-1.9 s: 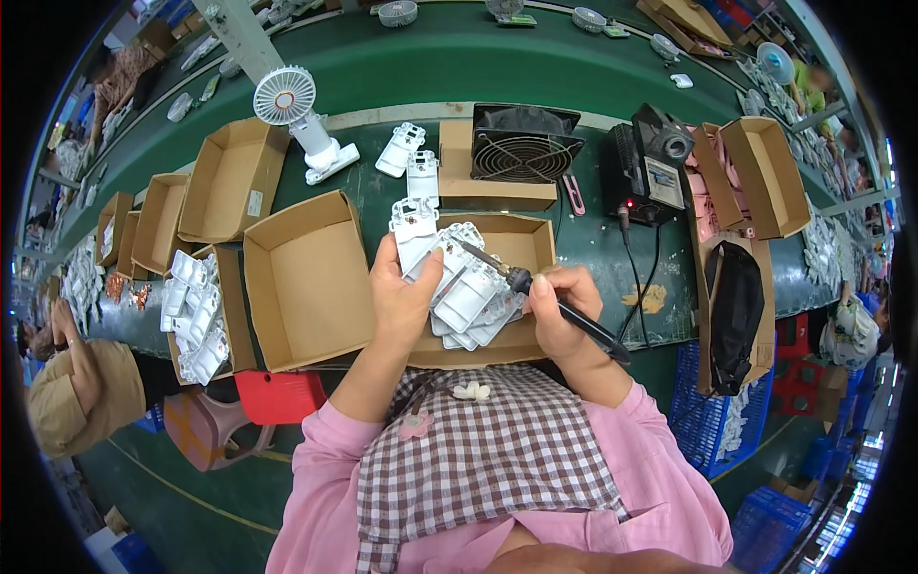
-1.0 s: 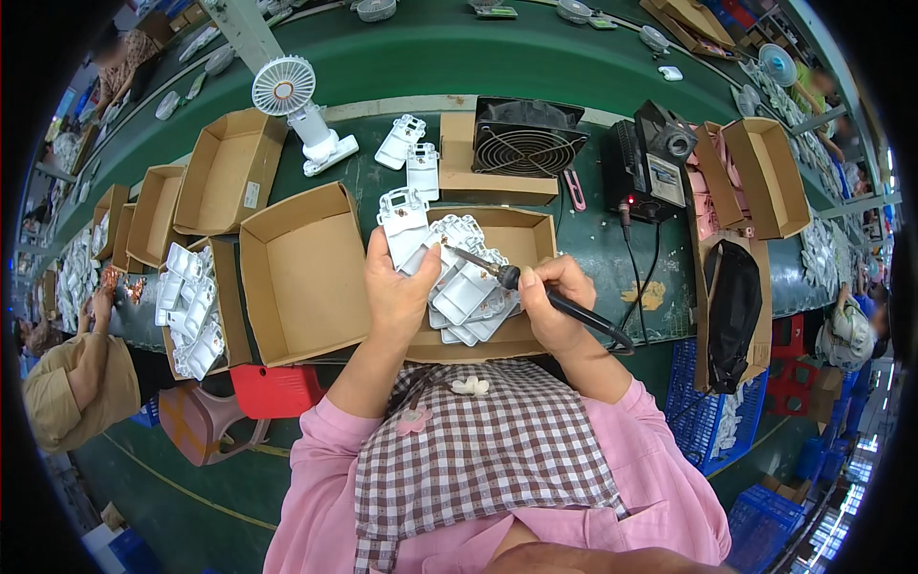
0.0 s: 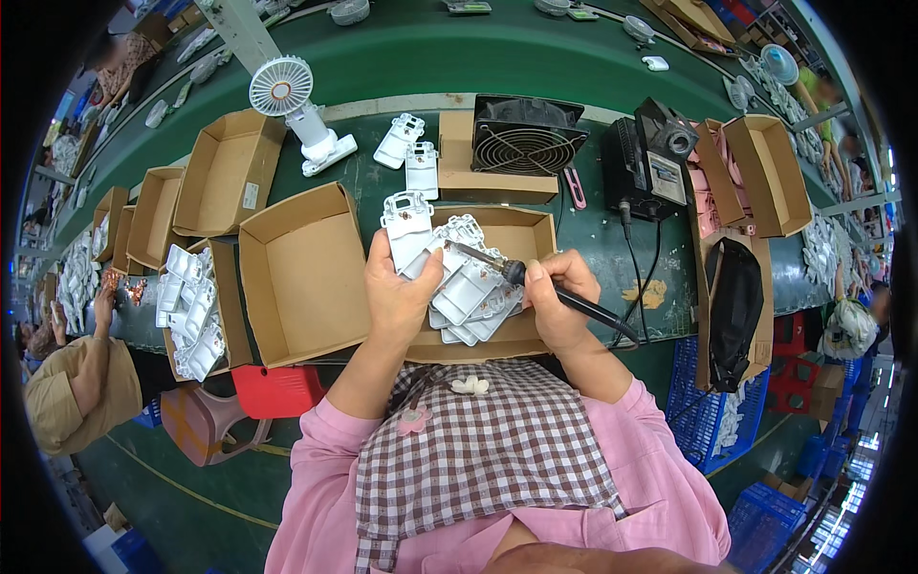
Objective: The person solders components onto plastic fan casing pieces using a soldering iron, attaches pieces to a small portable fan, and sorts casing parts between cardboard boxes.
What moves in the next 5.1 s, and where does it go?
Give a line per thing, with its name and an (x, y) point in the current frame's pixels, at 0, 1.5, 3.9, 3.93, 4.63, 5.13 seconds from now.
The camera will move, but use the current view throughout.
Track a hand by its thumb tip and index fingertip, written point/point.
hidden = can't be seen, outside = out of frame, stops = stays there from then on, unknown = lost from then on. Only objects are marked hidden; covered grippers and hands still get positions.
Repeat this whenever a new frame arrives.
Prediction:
black soldering iron: (541, 286) (538, 290) (689, 286) (685, 281) (656, 287) (556, 301)
cardboard box of white casings: (480, 284) (480, 284) (471, 18) (467, 21) (418, 29) (418, 29)
shallow empty cardboard box: (304, 276) (304, 276) (304, 276) (304, 276) (304, 276) (318, 308)
few white plastic casing pieces: (410, 232) (428, 250) hidden hidden hidden hidden
left hand: (439, 251)/(421, 230) (439, 247)/(445, 250) (396, 24)/(400, 32) (408, 19)/(410, 24) (423, 54)/(424, 64) (383, 377)/(370, 357)
right hand: (530, 266)/(538, 277) (524, 273)/(534, 279) (707, 290)/(695, 297) (703, 286)/(692, 293) (672, 279)/(663, 286) (545, 307)/(559, 292)

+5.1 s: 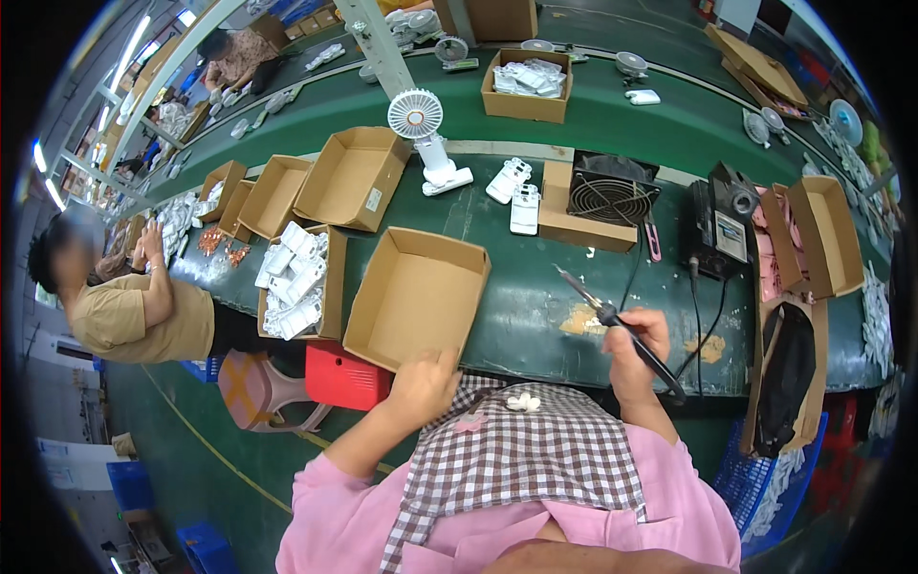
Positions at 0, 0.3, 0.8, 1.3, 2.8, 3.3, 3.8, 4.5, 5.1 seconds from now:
black soldering iron: (621, 327) (603, 336) (593, 365) (620, 345) (624, 326) (624, 327) (620, 324) stops
shallow empty cardboard box: (416, 301) (503, 340) (548, 319) stops
cardboard box heaped with white casings: (301, 283) (301, 283) (301, 283) (312, 291) (424, 257) stops
empty cardboard box with white label: (353, 178) (353, 178) (353, 178) (353, 178) (353, 178) (350, 172) (252, 175) (255, 166) (272, 178)
left hand: (457, 377)/(450, 357) (458, 418)/(474, 401) (239, 301)/(232, 303) (276, 316)/(278, 309) (340, 264)/(337, 255) (335, 221)/(340, 220) (249, 217)/(253, 216) (279, 195)/(263, 199) (318, 210)/(307, 213)
right hand: (611, 330)/(624, 320) (590, 335)/(604, 319) (587, 358)/(598, 347) (619, 338)/(627, 328) (628, 321)/(641, 310) (627, 324)/(640, 314) (624, 322)/(635, 316) (618, 329)/(631, 321) (614, 325)/(627, 316)

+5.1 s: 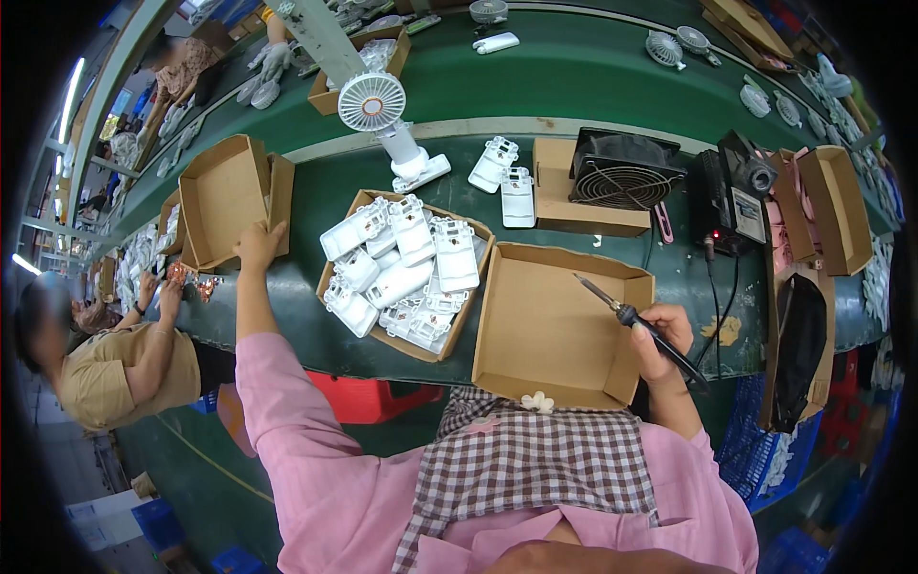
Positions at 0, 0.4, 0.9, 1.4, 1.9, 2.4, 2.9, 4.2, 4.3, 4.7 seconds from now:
black soldering iron: (643, 327) (654, 318) (607, 284) (795, 277) (768, 193) (776, 190) stops
white portable fan: (383, 122) (383, 122) (383, 122) (383, 122) (390, 117) (388, 106) (376, 115) (402, 131) (405, 117) (386, 95)
left hand: (283, 226)/(271, 231) (429, 302)/(451, 244) (768, 409)/(753, 353) (473, 79)/(433, 42) (396, 103)/(367, 86) (398, 122)/(362, 81) (333, 203)/(305, 118) (366, 211)/(311, 179) (374, 199)/(318, 163) (397, 147)/(388, 121)
right hand: (635, 327)/(648, 314) (646, 319)/(655, 306) (632, 301)/(640, 292) (791, 248)/(792, 257) (756, 180)/(765, 181) (537, 188)/(555, 82) (414, 136)/(403, 60) (423, 94)/(424, 35) (423, 84)/(430, 27) (369, 115)/(365, 37)

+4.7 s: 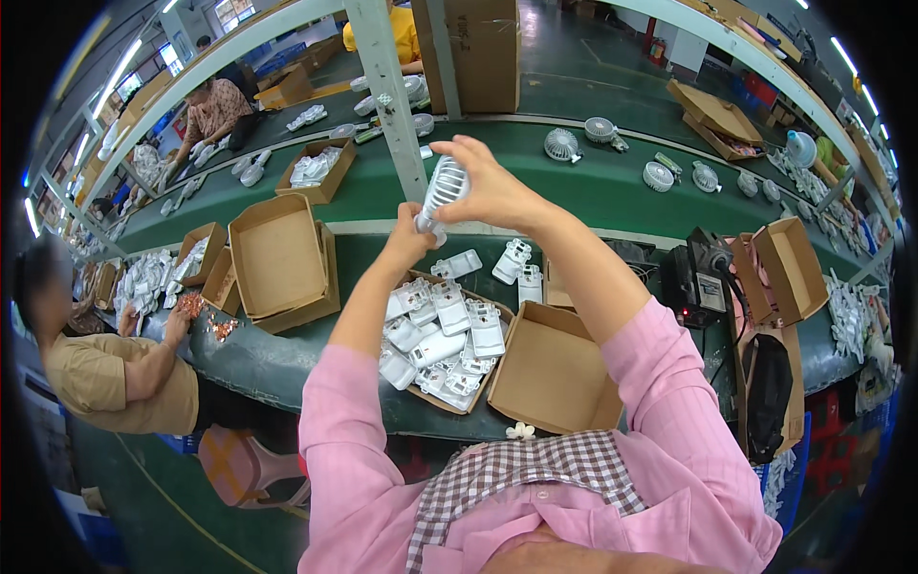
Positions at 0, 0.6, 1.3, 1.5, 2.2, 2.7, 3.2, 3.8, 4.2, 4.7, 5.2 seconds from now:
stack of white plastic casings: hidden hidden hidden hidden hidden hidden (378, 292) (390, 361) (391, 355) (381, 356) (392, 330)
left hand: (436, 239)/(429, 216) (447, 246)/(443, 229) (447, 249)/(443, 231) (447, 248)/(441, 229) (447, 251)/(440, 237) (392, 272)/(382, 258) (374, 302)/(363, 300) (400, 366)/(373, 367) (403, 363)/(359, 353) (384, 357)/(384, 352) (392, 337)/(389, 324)
right hand: (442, 213)/(441, 148) (416, 204)/(446, 170) (426, 213)/(446, 166) (427, 214)/(443, 165) (435, 219)/(454, 156) (464, 294)/(467, 270) (462, 301)/(465, 278) (420, 304)/(427, 282) (423, 295)/(433, 274) (421, 313)/(419, 303) (414, 323)/(404, 306)

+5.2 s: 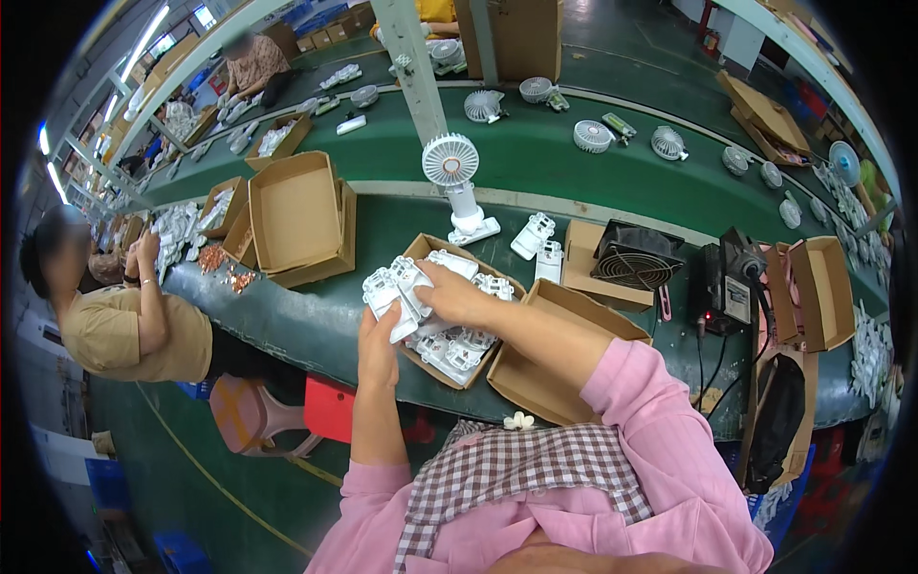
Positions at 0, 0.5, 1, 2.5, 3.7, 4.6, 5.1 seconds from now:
black soldering iron: (755, 278) (755, 278) (755, 278) (755, 278) (755, 278) (770, 291) (652, 371)
shallow empty cardboard box: (565, 356) (565, 356) (565, 356) (565, 356) (585, 376) (595, 373) (595, 373)
stack of white plastic casings: (397, 296) (450, 296) (532, 371) (466, 248) (543, 309) (562, 318) (568, 311)
single white plastic casing: hidden hidden hidden hidden (552, 323) (570, 330) (579, 327)
left hand: (396, 303)/(395, 289) (449, 316)/(457, 284) (517, 392)/(548, 355) (481, 242)/(463, 198) (557, 329)/(555, 288) (577, 336)/(560, 295) (585, 327)/(558, 283)
right hand: (420, 290)/(414, 272) (466, 316)/(477, 265) (550, 413)/(533, 312) (530, 382)/(543, 356) (647, 371)/(661, 329) (766, 276)/(768, 281) (646, 366)/(657, 362)

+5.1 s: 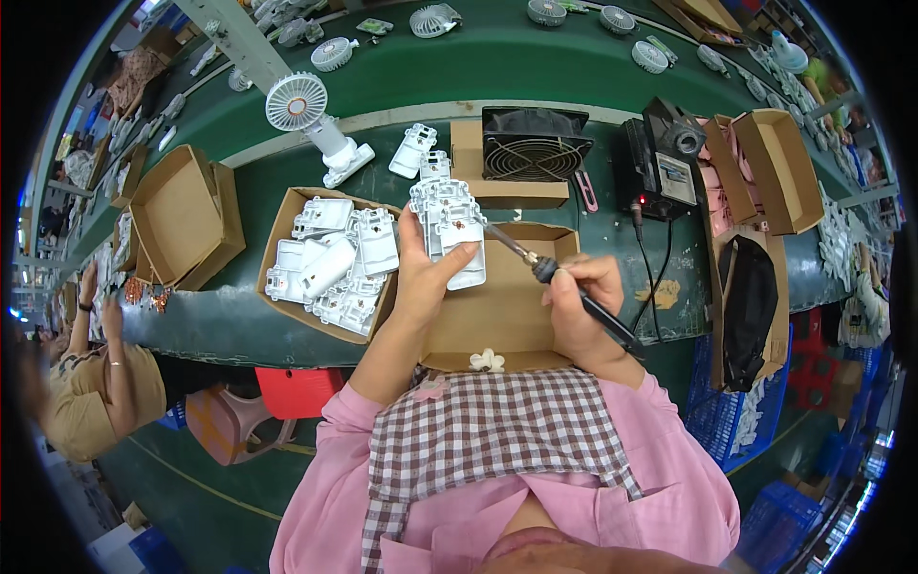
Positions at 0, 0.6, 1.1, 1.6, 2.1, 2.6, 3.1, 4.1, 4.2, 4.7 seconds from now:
black soldering iron: (564, 284) (550, 278) (545, 277) (550, 277) (543, 274) (549, 271) (558, 273) (548, 264) stops
single white plastic casing: (462, 247) (458, 241) (458, 242) (459, 243) (462, 243) (460, 242) (466, 305) stops
left hand: (471, 245)/(432, 200) (470, 240)/(431, 197) (471, 241)/(432, 197) (471, 240)/(431, 196) (473, 240)/(434, 195) (473, 241)/(434, 195) (457, 226)/(447, 206) stops
right hand: (553, 280)/(568, 272) (534, 261)/(548, 267) (531, 260)/(544, 267) (533, 261)/(546, 266) (526, 259)/(541, 262) (538, 258)/(549, 263) (547, 265)/(560, 264) (533, 253)/(546, 257) stops

